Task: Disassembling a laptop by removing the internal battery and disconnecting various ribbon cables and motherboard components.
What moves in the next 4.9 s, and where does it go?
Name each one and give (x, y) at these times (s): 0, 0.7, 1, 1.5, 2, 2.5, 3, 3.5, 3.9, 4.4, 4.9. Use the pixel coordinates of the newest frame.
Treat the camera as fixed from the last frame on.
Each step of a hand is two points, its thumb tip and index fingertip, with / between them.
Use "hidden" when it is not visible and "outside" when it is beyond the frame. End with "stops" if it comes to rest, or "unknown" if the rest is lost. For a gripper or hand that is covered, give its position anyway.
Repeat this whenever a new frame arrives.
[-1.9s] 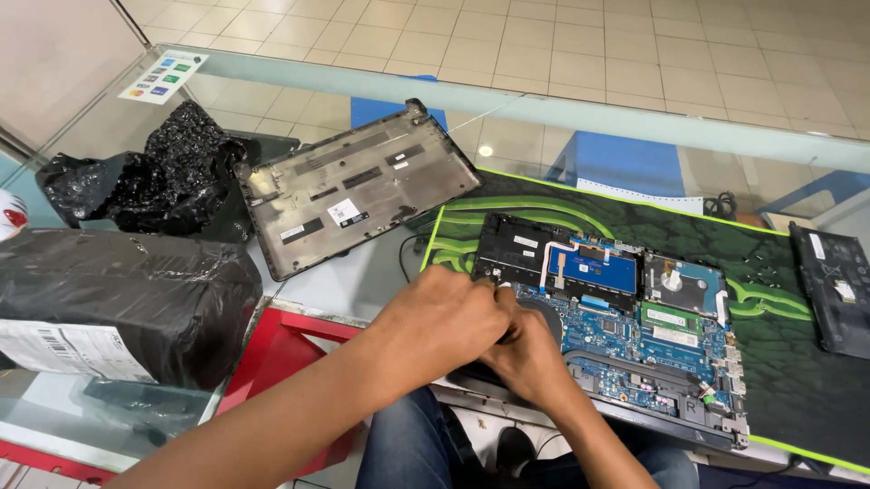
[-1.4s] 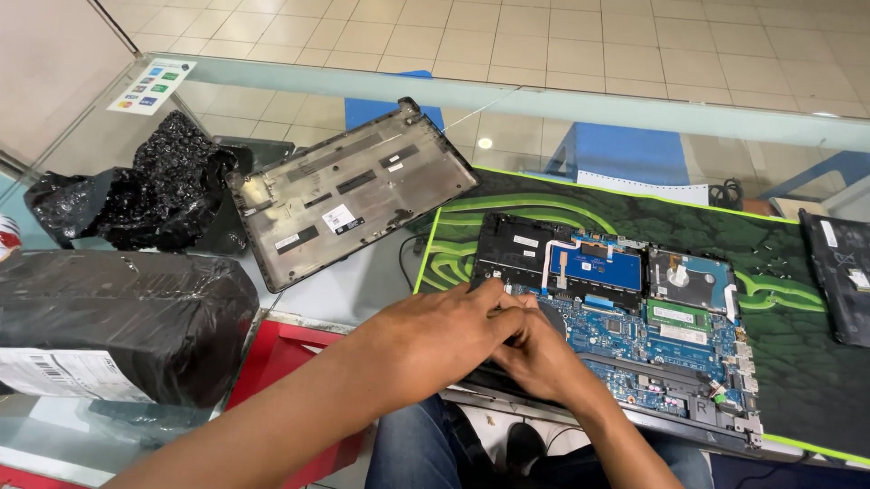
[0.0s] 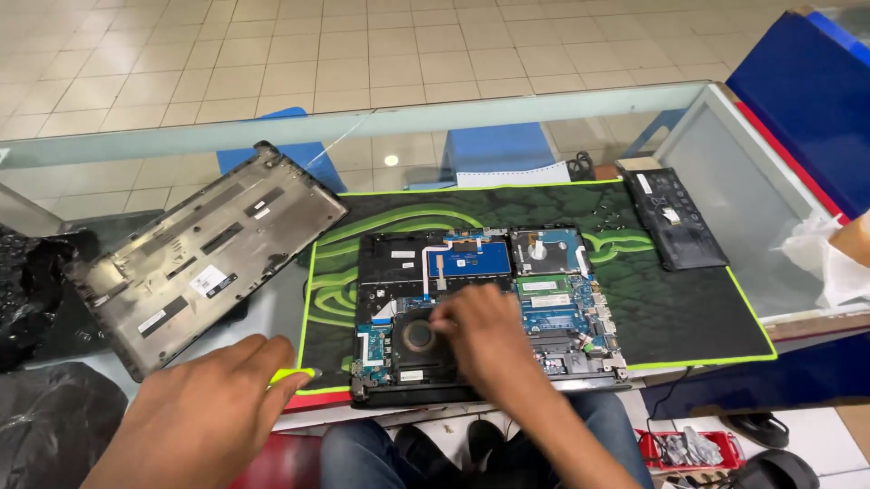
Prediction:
neon yellow-green screwdriver: (291, 375) (313, 388) (340, 383) hidden hidden hidden hidden hidden hidden hidden hidden
black HP laptop screen assembly: (469, 397) (469, 397) (469, 397) (467, 407) (486, 391) (486, 398) (489, 402) (490, 404) (492, 406) (493, 412) (491, 415)
left hand: (301, 383)/(276, 376) (313, 403)/(312, 382) (291, 403)/(317, 399) (296, 401)/(326, 388) (329, 393)/(336, 392) (274, 410)/(332, 378) (310, 379)/(328, 390) (312, 389)/(351, 366) (337, 375)/(348, 372) (310, 372)/(327, 368) (304, 369)/(320, 383)
right hand: (436, 324)/(439, 324) (677, 347)/(661, 350) (519, 459)/(510, 450) (478, 417)/(477, 403) (491, 402)/(487, 402) (489, 407)/(483, 412) (489, 406)/(488, 409) (489, 403)/(491, 407) (488, 405)/(503, 406) (487, 404)/(490, 414) (489, 406)/(490, 412)

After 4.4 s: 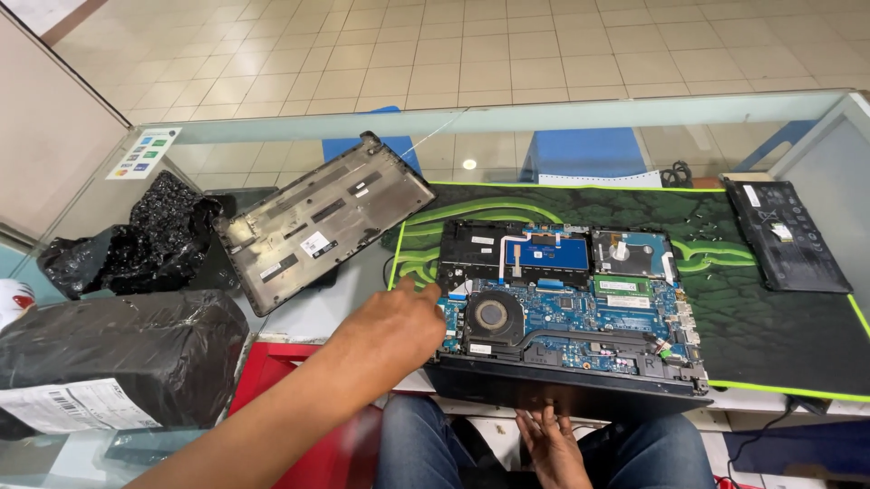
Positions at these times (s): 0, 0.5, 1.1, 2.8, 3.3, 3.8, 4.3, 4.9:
neon yellow-green screwdriver: hidden hidden (373, 292) (353, 292) stops
black HP laptop screen assembly: (564, 390) (562, 391) (562, 395) (556, 400) (539, 397) (608, 407) (623, 415) (594, 409)
left hand: (398, 331)/(411, 331) (392, 327)/(404, 342) (374, 302)/(357, 294) (626, 263)/(625, 270) (415, 349)/(412, 340) (639, 376)/(635, 372) (622, 357)/(656, 357) (658, 368)/(653, 367)
right hand: (549, 404)/(551, 415) (550, 407)/(551, 414) (551, 405)/(553, 417) (539, 416)/(543, 432) (551, 412)/(559, 421) (543, 419)/(539, 412) (544, 422)/(544, 422) (549, 422)/(557, 441)

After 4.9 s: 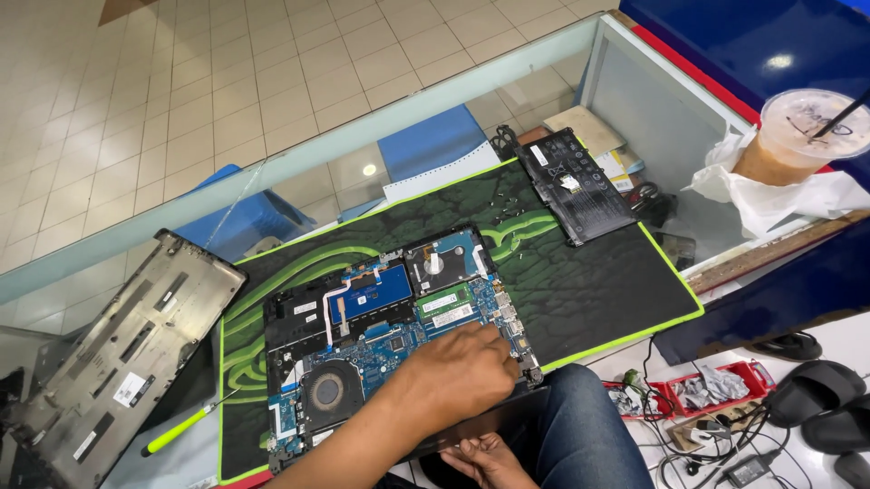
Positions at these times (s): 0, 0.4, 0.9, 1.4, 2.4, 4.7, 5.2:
black HP laptop screen assembly: (476, 424) (453, 433) (447, 431) (524, 405) (474, 417) (272, 388) (318, 179)
left hand: (492, 378)/(490, 376) (493, 379)/(485, 376) (479, 367)/(487, 365) (493, 375)/(490, 375) (256, 467)/(263, 468) (120, 468)/(170, 431) (226, 196)/(240, 206)
right hand: (460, 440)/(474, 454) (456, 441)/(468, 452) (459, 442)/(461, 450) (460, 440)/(453, 440) (473, 431)/(486, 446) unknown

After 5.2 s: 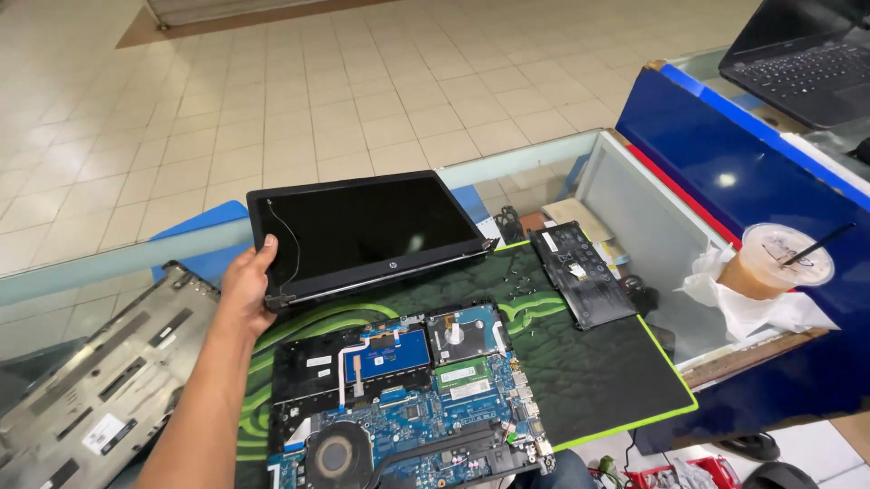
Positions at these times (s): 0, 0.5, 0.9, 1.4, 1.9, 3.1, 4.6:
neon yellow-green screwdriver: (159, 475) (159, 475) (159, 475) (159, 475) (159, 475) (187, 442) (217, 441)
black HP laptop screen assembly: (364, 234) (381, 225) stops
left hand: (273, 236)/(282, 247) (303, 237)/(275, 258) (280, 256)/(284, 264) (181, 453)/(190, 446) (196, 465)/(211, 466) (169, 469)/(173, 437) (474, 413)/(495, 385)

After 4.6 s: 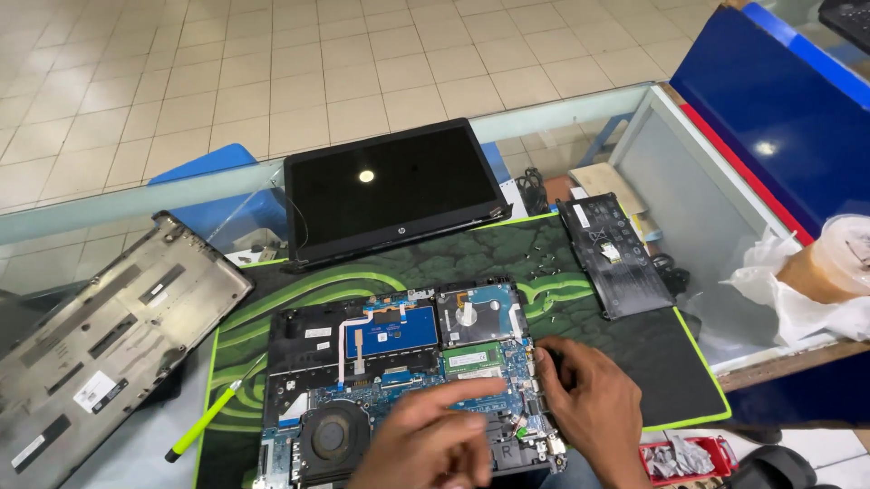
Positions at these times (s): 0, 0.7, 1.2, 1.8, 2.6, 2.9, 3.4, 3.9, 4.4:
hard drive with white ribbon cable: (477, 314) (477, 314) (477, 314) (477, 314) (477, 314) (477, 314) (479, 314) (495, 301) (477, 280)
left hand: (487, 424)/(511, 388) (534, 396)/(531, 349) (525, 386)/(544, 341) (527, 358)/(518, 347) (528, 350)/(515, 354) (445, 313)/(451, 300) (439, 355)/(440, 321) (484, 341)/(482, 346) (453, 285)/(473, 301)
right hand: (539, 354)/(537, 348) (545, 356)/(540, 351) (535, 364)/(539, 353) (542, 356)/(539, 351) (548, 361)/(545, 358) (543, 357)/(534, 332) stops

